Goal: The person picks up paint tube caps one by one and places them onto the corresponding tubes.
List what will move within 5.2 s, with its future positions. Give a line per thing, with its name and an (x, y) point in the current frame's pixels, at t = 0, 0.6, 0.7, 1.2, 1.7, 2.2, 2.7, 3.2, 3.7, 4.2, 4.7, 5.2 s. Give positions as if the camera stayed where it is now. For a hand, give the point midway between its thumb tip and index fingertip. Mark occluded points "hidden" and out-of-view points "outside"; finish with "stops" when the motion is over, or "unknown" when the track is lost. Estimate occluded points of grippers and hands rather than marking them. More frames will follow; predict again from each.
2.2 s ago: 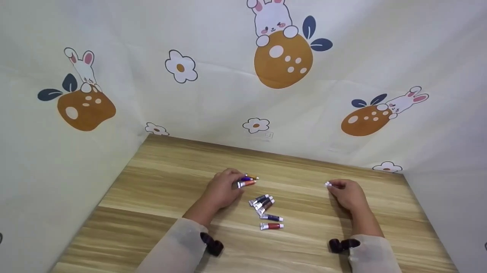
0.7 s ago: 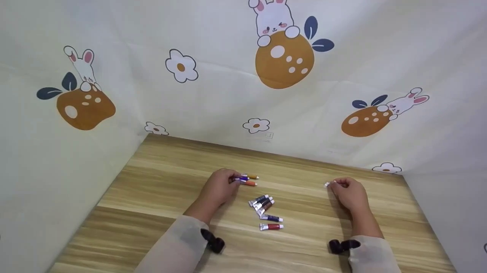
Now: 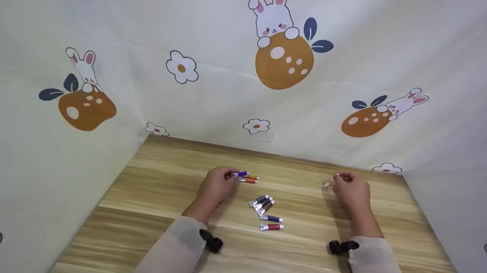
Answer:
purple paint tube: (241, 174) (243, 165) (243, 165) (253, 162) (259, 163) (267, 166) (271, 167) (274, 170) (279, 176) (284, 181) (288, 186) (290, 189)
small white tube cap: (337, 174) (337, 164) (335, 163) (334, 158) (333, 160) (334, 164) (332, 172) (334, 180) (332, 185) (327, 187) (317, 187) (308, 190)
left hand: (236, 177) (238, 169) (239, 168) (248, 166) (255, 166) (261, 169) (264, 172) (267, 175) (271, 181) (276, 186) (279, 189) (282, 193)
right hand: (333, 178) (333, 166) (332, 164) (330, 159) (329, 162) (329, 167) (328, 177) (331, 184) (330, 188) (324, 191) (314, 191) (305, 194)

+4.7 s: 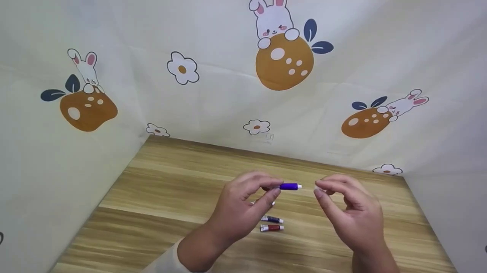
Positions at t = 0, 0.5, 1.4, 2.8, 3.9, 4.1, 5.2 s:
small white tube cap: (317, 188) (308, 191) (304, 192) (302, 187) (304, 191) (304, 193) (302, 189)
right hand: (314, 192) (306, 195) (301, 196) (305, 191) (298, 195) (300, 197) (298, 194)

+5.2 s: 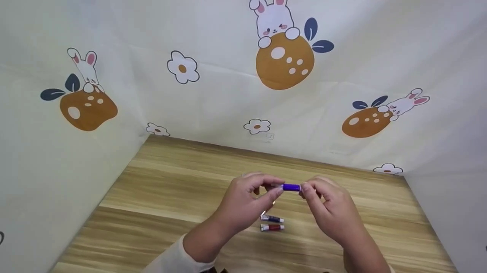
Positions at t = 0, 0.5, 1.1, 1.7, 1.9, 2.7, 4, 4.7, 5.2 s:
purple paint tube: (291, 187) (279, 178) (266, 177) (260, 184) (259, 188) (260, 196) stops
small white tube cap: (302, 188) (290, 179) (275, 177) (268, 184) (267, 189) (268, 196) stops
left hand: (281, 189) (270, 180) (258, 179) (253, 186) (252, 190) (253, 197) (251, 199) (248, 189) (249, 189)
right hand: (299, 193) (304, 178) (316, 165) (325, 165) (326, 167) (330, 179) (324, 188) stops

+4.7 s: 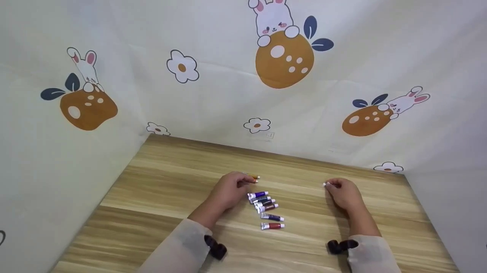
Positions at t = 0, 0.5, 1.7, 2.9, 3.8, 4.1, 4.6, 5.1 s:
orange paint tube: (252, 180) (252, 180) (246, 185) (247, 171) (260, 169) (264, 169) (270, 172) (275, 174)
small white tube cap: (325, 184) (325, 183) (328, 181) (327, 167) (323, 164) (324, 164) (323, 166) (321, 170)
left hand: (249, 188) (249, 188) (242, 190) (243, 175) (258, 172) (261, 173) (267, 175) (272, 177)
right hand: (324, 186) (324, 186) (327, 181) (322, 169) (318, 166) (320, 166) (320, 168) (318, 173)

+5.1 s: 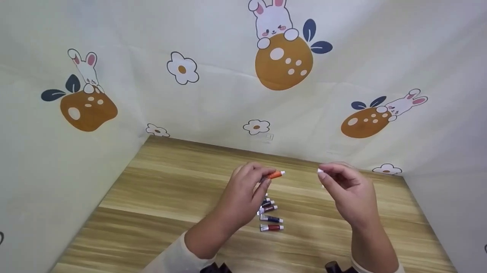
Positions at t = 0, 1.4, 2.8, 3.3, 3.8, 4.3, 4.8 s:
orange paint tube: (275, 175) (288, 188) (292, 195) (287, 188) (286, 187) (286, 188) (282, 182)
small white tube cap: (320, 171) (305, 190) (304, 195) (298, 187) (298, 187) (295, 188) (292, 181)
left hand: (271, 178) (284, 192) (289, 198) (283, 191) (283, 191) (282, 191) (277, 186)
right hand: (317, 174) (302, 193) (306, 196) (298, 192) (292, 191) (292, 190) (294, 182)

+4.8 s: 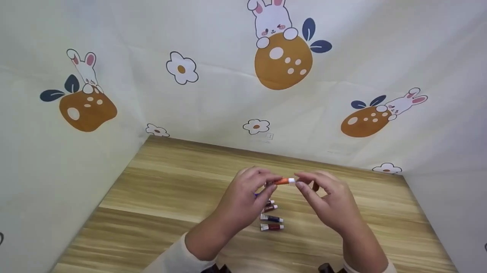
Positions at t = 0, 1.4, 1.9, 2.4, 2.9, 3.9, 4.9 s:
orange paint tube: (282, 181) (257, 183) (255, 187) (255, 189) stops
small white tube cap: (292, 180) (265, 182) (263, 186) (263, 188) stops
left hand: (277, 185) (253, 187) (252, 190) (251, 193) (251, 194) (252, 180) (250, 180)
right hand: (294, 182) (321, 173) (320, 179) (319, 185) (317, 188) stops

